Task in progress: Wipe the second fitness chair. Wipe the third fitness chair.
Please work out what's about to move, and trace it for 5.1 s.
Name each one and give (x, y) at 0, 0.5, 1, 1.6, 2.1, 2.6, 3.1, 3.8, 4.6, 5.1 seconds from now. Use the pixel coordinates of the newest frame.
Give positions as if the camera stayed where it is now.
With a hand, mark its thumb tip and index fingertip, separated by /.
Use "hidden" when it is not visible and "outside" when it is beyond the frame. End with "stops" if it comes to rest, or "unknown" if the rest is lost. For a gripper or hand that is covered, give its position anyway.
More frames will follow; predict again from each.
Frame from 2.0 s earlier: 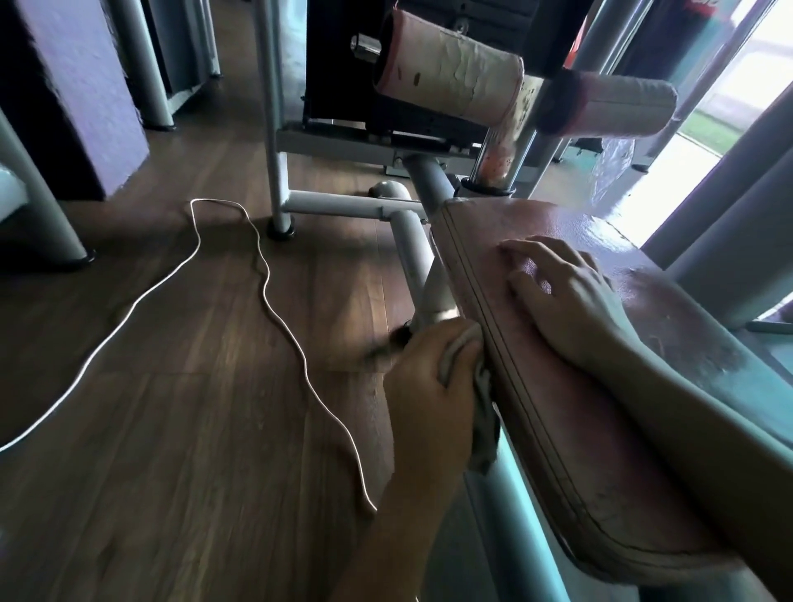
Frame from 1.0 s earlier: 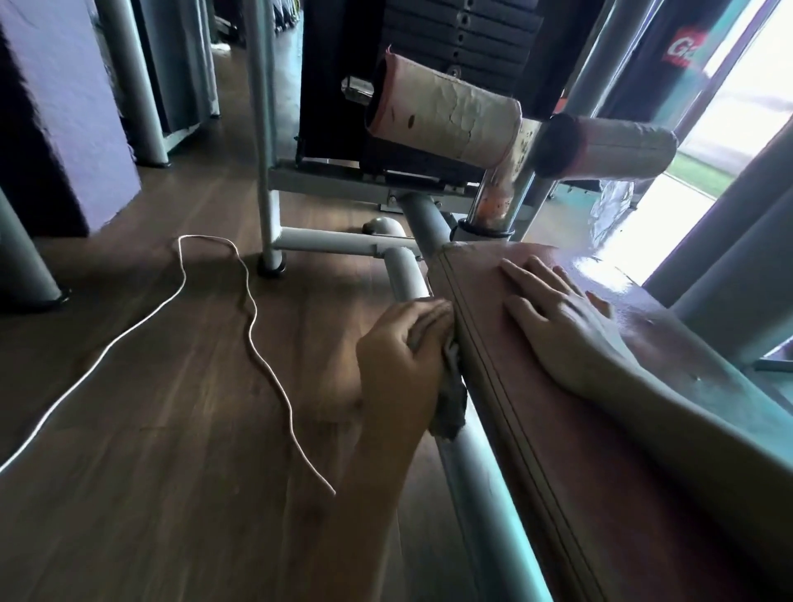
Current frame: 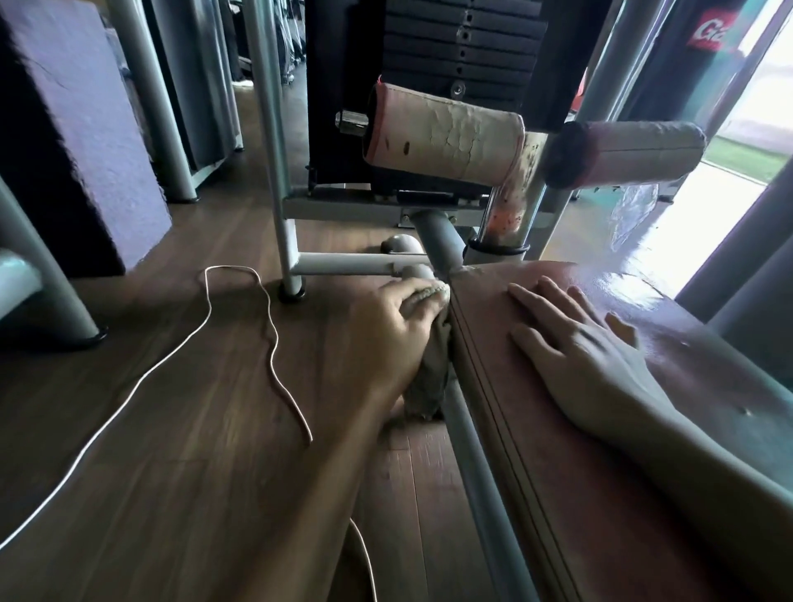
grey cleaning cloth: (430, 351) (442, 391) (448, 428) (683, 423) outside outside (772, 450) hidden hidden hidden
left hand: (444, 292)/(441, 287) (438, 324)/(450, 325) (448, 354)/(459, 344) (719, 375)/(684, 319) outside/(713, 384) (586, 375)/(588, 348) (592, 396)/(576, 356) outside unknown
right hand: (516, 320)/(508, 279) (517, 318)/(511, 275) (516, 323)/(511, 280) (777, 468)/(725, 400) outside outside (789, 513)/(711, 376) unknown

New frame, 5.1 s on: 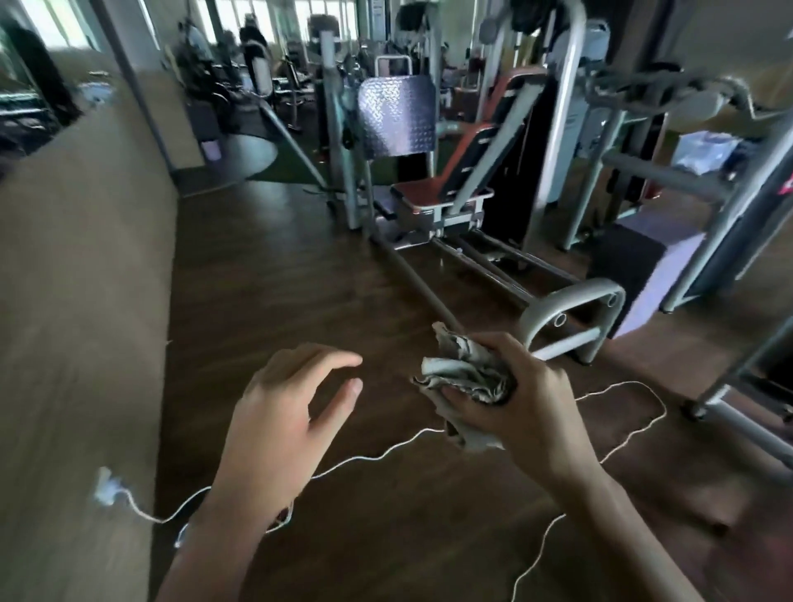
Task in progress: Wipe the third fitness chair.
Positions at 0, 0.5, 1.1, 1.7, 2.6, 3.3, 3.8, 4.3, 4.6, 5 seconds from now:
grey cleaning cloth: (465, 382) (316, 366) (353, 224) (317, 158) (353, 108) (386, 100) (406, 144) (404, 182) stops
left hand: (356, 381)/(361, 363) (202, 373)/(215, 358) (287, 227)/(287, 222) (277, 160)/(279, 159) (329, 104)/(331, 105) (373, 96)/(376, 97) (399, 142)/(402, 142) (409, 179)/(414, 180) stops
right hand: (442, 397)/(461, 348) (294, 385)/(313, 336) (346, 233)/(347, 210) (310, 163)/(314, 149) (348, 110)/(354, 103) (381, 101)/(389, 96) (402, 143)/(409, 144) (404, 180)/(410, 182) stops

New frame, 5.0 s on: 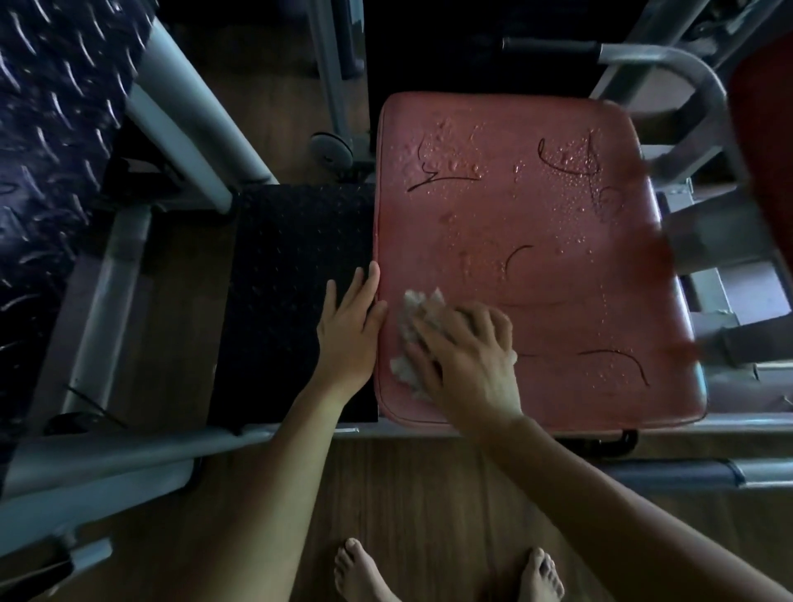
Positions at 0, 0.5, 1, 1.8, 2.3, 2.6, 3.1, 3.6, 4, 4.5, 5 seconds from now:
grey cleaning cloth: (426, 343) (486, 350) (502, 322) (593, 331) (566, 354) (517, 249) (507, 239) (463, 233) (507, 297) (499, 322) (494, 325)
left hand: (379, 295)/(371, 257) (398, 284)/(379, 251) (420, 288)/(398, 256) (427, 288)/(401, 255) (426, 287)/(399, 256) (424, 288)/(401, 255) (419, 288)/(401, 257) (414, 290)/(400, 260) (415, 288)/(405, 260) (428, 295)/(429, 264) (440, 310)/(437, 270)
right hand: (413, 341)/(416, 313) (480, 348)/(477, 317) (499, 311)/(493, 290) (590, 327)/(576, 302) (557, 345)/(540, 326) (518, 236)/(514, 224) (512, 222)/(506, 217) (461, 217)/(449, 201) (508, 287)/(500, 269) (499, 310)/(511, 290) (504, 315)/(511, 304)

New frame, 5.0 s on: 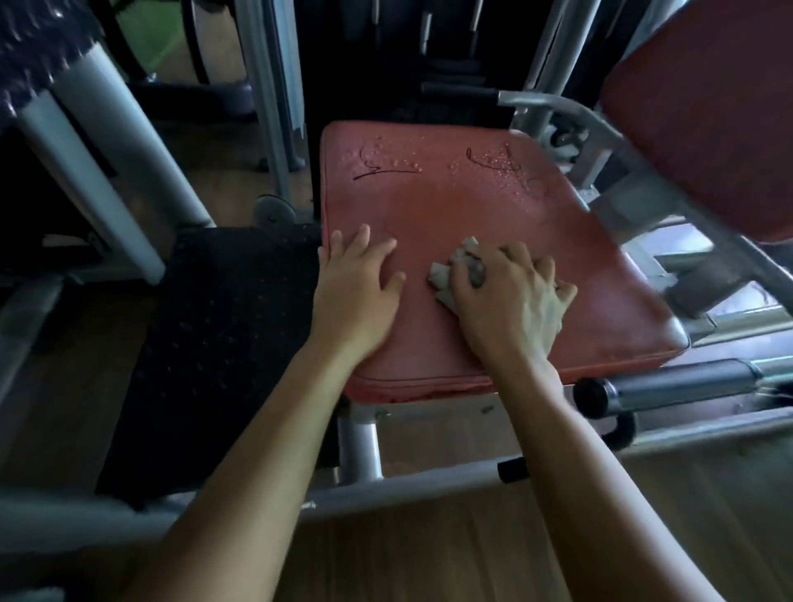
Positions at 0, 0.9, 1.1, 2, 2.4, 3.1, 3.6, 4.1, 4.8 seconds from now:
grey cleaning cloth: (458, 276) (443, 337) (443, 348) (416, 400) (446, 402) (429, 411) (465, 403) (525, 406) (449, 384)
left hand: (399, 266)/(390, 231) (397, 288)/(386, 246) (394, 286)/(386, 247) (387, 276)/(393, 247) (384, 276)/(393, 248) (380, 277)/(388, 246) (383, 277)/(392, 246) (380, 276)/(394, 249) (379, 277)/(386, 245)
right hand: (466, 254)/(471, 255) (422, 320)/(455, 290) (423, 342)/(447, 308) (389, 407)/(409, 395) (422, 403)/(437, 407) (408, 403)/(416, 416) (443, 399)/(451, 410) (528, 388)/(521, 393) (433, 385)/(443, 365)

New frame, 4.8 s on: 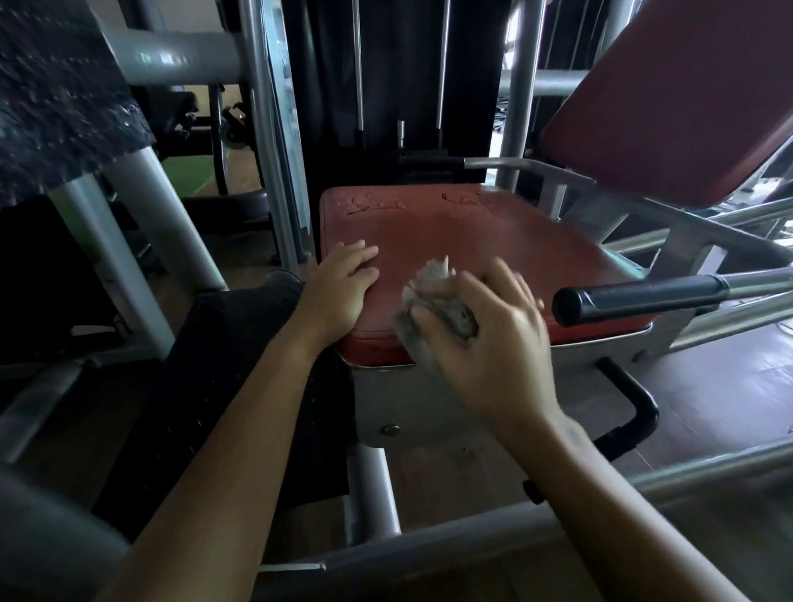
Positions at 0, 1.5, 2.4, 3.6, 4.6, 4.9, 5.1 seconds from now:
grey cleaning cloth: (435, 309) (492, 268) (606, 264) (603, 236) (569, 242) (544, 234) (562, 246)
left hand: (371, 264)/(376, 242) (386, 244)/(376, 246) (490, 246)/(461, 232) (473, 215)/(449, 222) (474, 236)/(446, 223) stops
right hand: (419, 308)/(427, 294) (478, 259)/(484, 252) (596, 238)/(595, 241) (592, 219)/(584, 211) (559, 220)/(563, 221) (542, 208)/(547, 214) (559, 220)/(558, 233)

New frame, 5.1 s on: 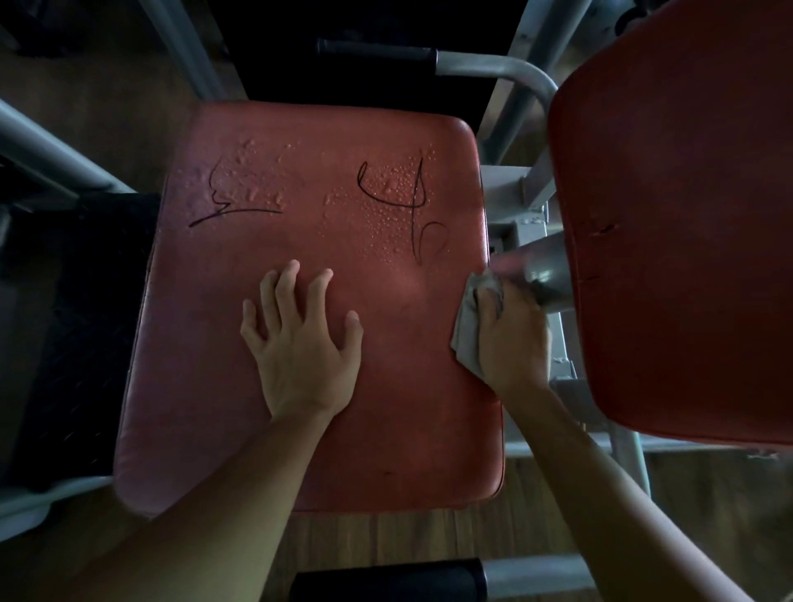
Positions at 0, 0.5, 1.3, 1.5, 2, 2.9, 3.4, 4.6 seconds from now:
grey cleaning cloth: (475, 323) (475, 276) (464, 224) (461, 178) (462, 183) (429, 257) (399, 232) (380, 147)
left hand: (346, 314)/(320, 277) (332, 285)/(316, 265) (338, 255)/(319, 216) (338, 255)/(319, 217) (339, 256)/(321, 217) (336, 252)/(321, 216) (301, 284)/(306, 247) (297, 283)/(307, 247)
right hand: (486, 289)/(490, 287) (477, 240)/(483, 231) (472, 186)/(485, 198) (472, 137)/(480, 157) (474, 141)/(482, 159) (414, 250)/(429, 220) (371, 248)/(370, 228) (359, 136)/(366, 131)

